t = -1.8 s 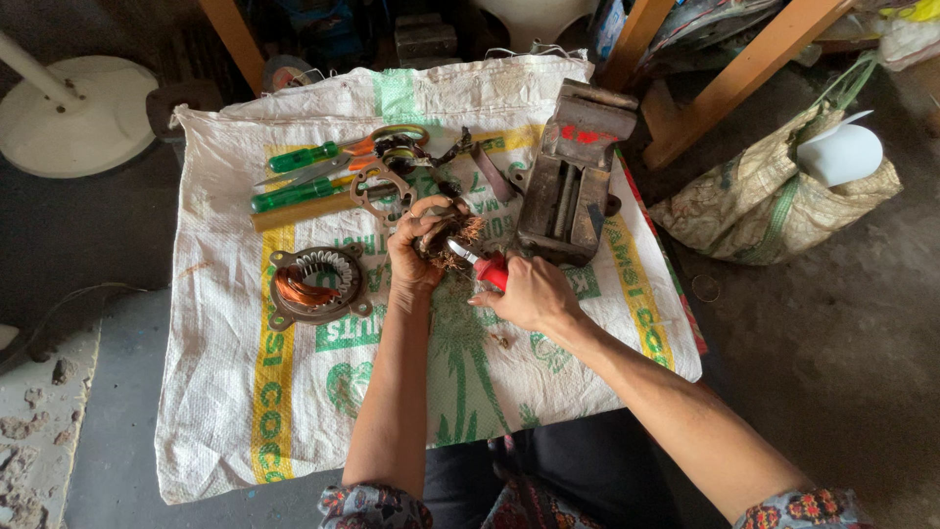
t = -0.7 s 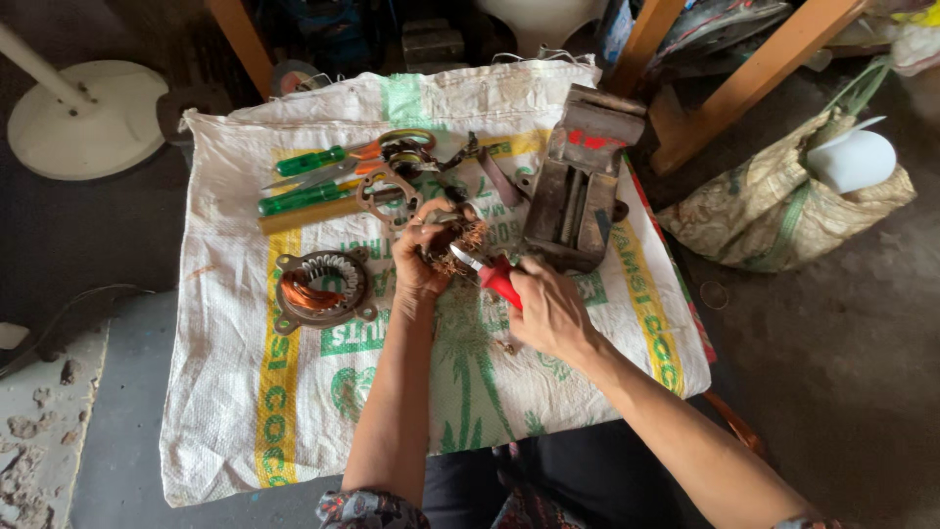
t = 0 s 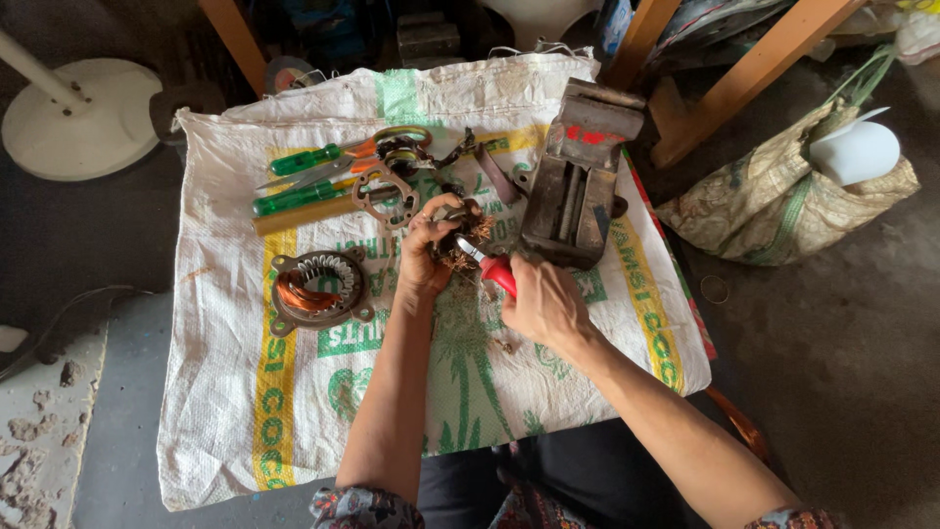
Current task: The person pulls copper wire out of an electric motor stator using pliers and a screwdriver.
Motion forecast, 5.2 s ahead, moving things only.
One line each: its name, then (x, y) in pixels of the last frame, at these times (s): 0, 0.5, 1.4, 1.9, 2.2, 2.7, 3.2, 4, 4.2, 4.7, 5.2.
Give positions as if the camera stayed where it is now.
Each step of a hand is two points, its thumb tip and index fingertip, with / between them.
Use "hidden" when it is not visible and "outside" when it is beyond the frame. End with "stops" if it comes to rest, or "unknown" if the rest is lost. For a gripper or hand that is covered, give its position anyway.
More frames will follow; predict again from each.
small motor stator with frayed copper wire: (461, 235) (441, 229) (439, 232) (463, 233) (446, 227) stops
red-handled pliers: (496, 270) (482, 265) (483, 263) (492, 279) (478, 299) (505, 276) (519, 248) (521, 239) (519, 235) (508, 238) (503, 260)
left hand: (446, 228)/(457, 202) (419, 229)/(436, 189) (410, 215)/(434, 195) (427, 210)/(455, 194) (415, 205)/(451, 192) stops
right hand: (523, 294)/(523, 271) (460, 284)/(491, 267) (466, 315)/(489, 266) (480, 302)/(494, 272) (485, 307)/(488, 281) (520, 296)/(526, 284) (531, 279)/(531, 253) (529, 261)/(534, 228) (535, 258)/(536, 226) (522, 254)/(535, 244) (525, 288)/(528, 281)

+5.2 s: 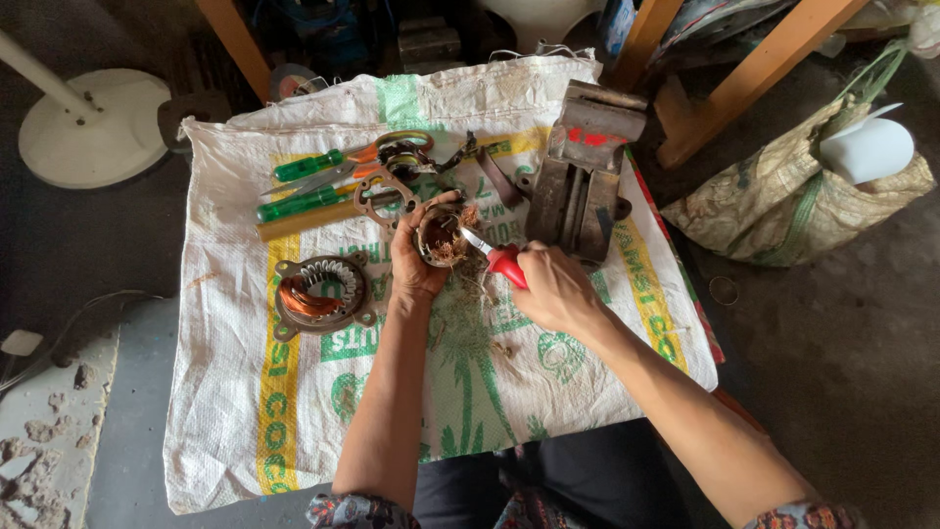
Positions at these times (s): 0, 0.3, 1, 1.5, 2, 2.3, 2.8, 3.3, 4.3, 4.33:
red-handled pliers: (505, 263) (520, 278) (504, 285) (501, 285) (479, 297) (520, 292) stops
right hand: (527, 291)/(530, 284) (542, 316)/(543, 289) (514, 321)/(495, 315) (519, 314)/(515, 309) (506, 329)/(500, 305) (531, 328)/(514, 319) (529, 332)/(504, 320) stops

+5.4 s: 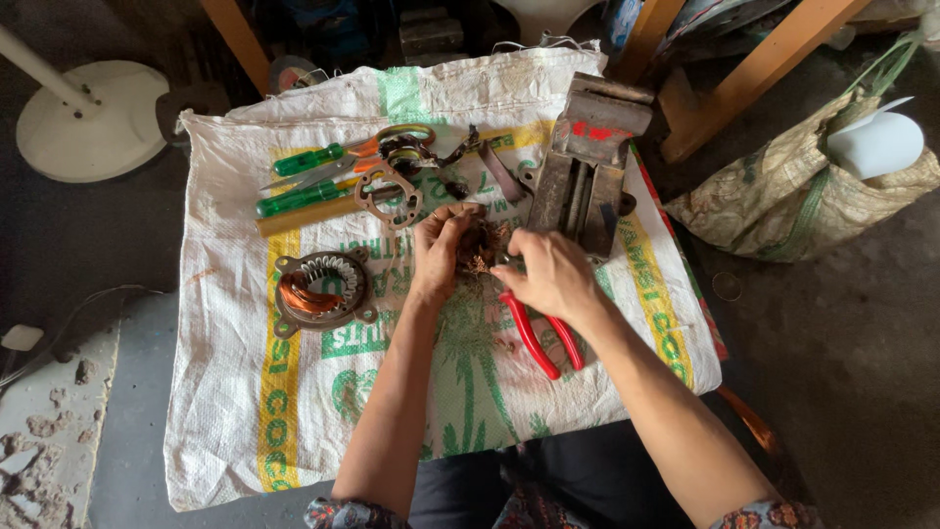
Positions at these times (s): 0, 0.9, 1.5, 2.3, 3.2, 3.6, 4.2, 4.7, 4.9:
green-handled screwdriver: (336, 151) (336, 151) (337, 157) (433, 171) (550, 266) stops
left hand: (463, 215)/(476, 211) (451, 176)/(459, 165) (350, 152)/(359, 136) (417, 166)/(431, 150) (479, 276)/(460, 203) (473, 275)/(460, 211) stops
right hand: (500, 269)/(519, 255) (472, 281)/(481, 231) (466, 290)/(440, 253) (496, 258)/(507, 208) (564, 280)/(576, 274) (565, 275)/(578, 272) (564, 273)/(574, 268) (568, 274)/(569, 274) (568, 272)/(573, 265)

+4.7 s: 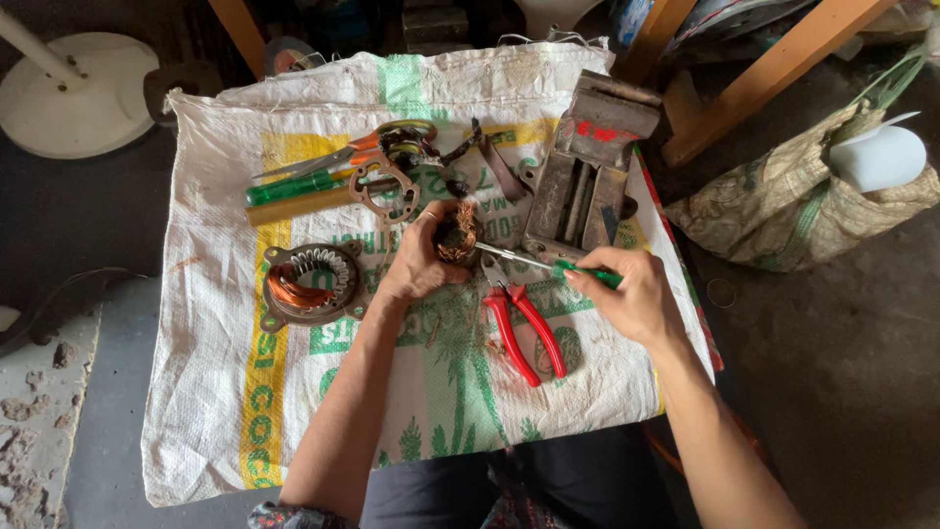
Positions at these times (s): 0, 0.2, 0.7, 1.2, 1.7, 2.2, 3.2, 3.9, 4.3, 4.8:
green-handled screwdriver: (554, 266) (549, 265) (548, 262) (541, 264) (516, 289) (540, 268) (536, 278) (514, 263) (500, 244) (509, 249)
right hand: (567, 276)/(568, 276) (567, 274)/(573, 266) (560, 269)/(568, 272) (555, 267)/(561, 276) (539, 294)/(532, 314) (551, 280)/(557, 274) (538, 288)/(551, 288) (514, 270)/(529, 272) (503, 239)/(517, 237) (514, 250)/(529, 244)

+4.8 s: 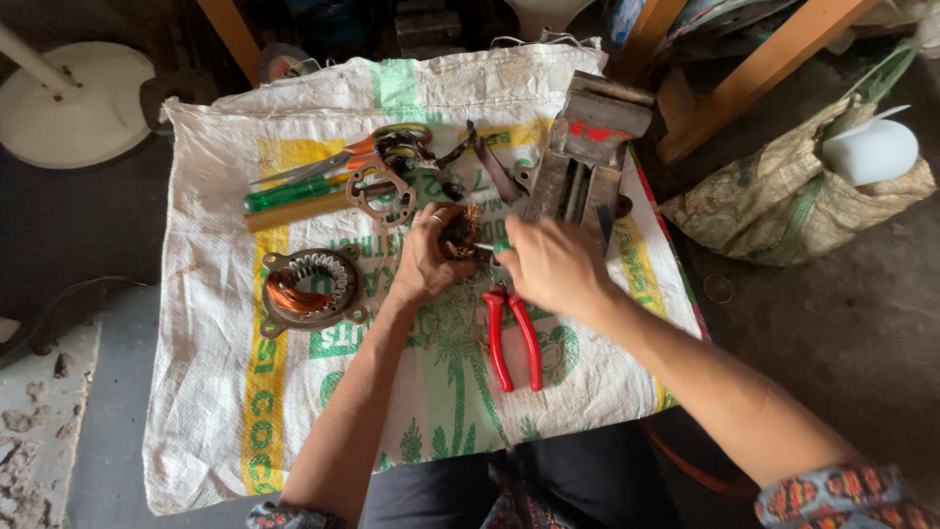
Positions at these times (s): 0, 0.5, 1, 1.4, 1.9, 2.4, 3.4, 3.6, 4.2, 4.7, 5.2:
green-handled screwdriver: (505, 251) (505, 272) (545, 266) (543, 271) (549, 274) (531, 273) (507, 263) (496, 238) (501, 270) (515, 272) (525, 264)
left hand: (471, 268)/(462, 209) (473, 270)/(473, 212) (470, 269)/(471, 215) (469, 270)/(468, 214) (469, 275)/(469, 216) (470, 273)/(469, 217) (468, 271)/(467, 211) (470, 272)/(467, 214) (467, 269)/(470, 207) (445, 228)/(450, 191) (454, 217)/(458, 213)
right hand: (510, 253)/(525, 246) (511, 284)/(521, 265) (553, 280)/(564, 271) (555, 284)/(565, 274) (554, 292)/(566, 284) (536, 288)/(548, 291) (520, 272)/(522, 258) (522, 224)/(515, 220) (514, 275)/(514, 267) (523, 286)/(535, 286) (535, 278)/(544, 274)

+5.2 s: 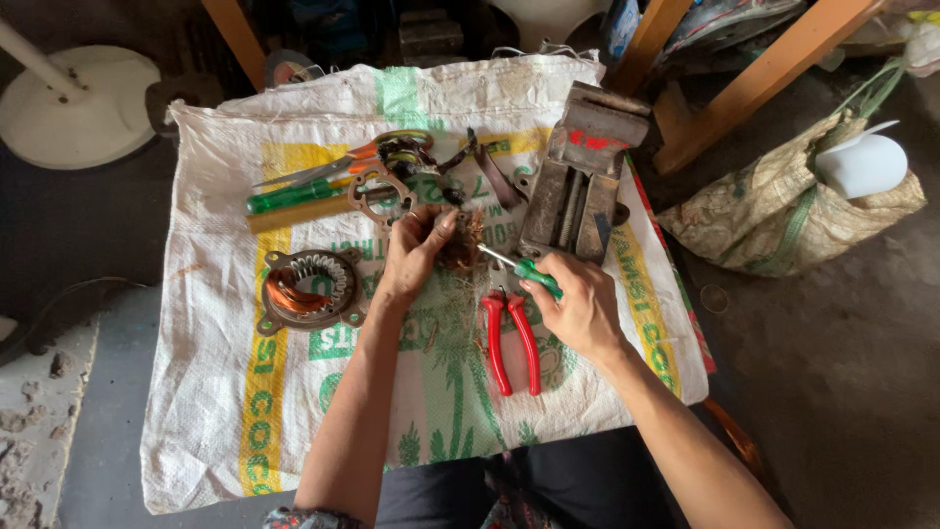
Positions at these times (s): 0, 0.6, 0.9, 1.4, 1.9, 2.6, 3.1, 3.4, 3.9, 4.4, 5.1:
red-handled pliers: (507, 319) (504, 313) (505, 312) (526, 293) (505, 286) (507, 278) (518, 271) (524, 273) (512, 279) (511, 282) (505, 286)
green-handled screwdriver: (521, 267) (526, 288) (526, 288) (526, 288) (526, 288) (526, 288) (526, 288) (526, 288) hidden hidden hidden
left hand: (451, 221)/(455, 217) (432, 210)/(443, 216) (433, 216)/(440, 206) (428, 212)/(438, 210) (428, 210)/(439, 211) (427, 211)/(439, 214) (435, 212)/(443, 213) (444, 220)/(447, 210) (435, 216)/(444, 213) stops
right hand: (531, 282)/(540, 278) (478, 334)/(507, 303) (487, 351)/(517, 322) (525, 331)/(519, 310) (529, 326)/(532, 315) (526, 312)/(525, 304) (534, 300)/(531, 296) (532, 307)/(519, 290) (514, 314)/(535, 301) (503, 312)/(533, 304) (489, 319)/(527, 300)

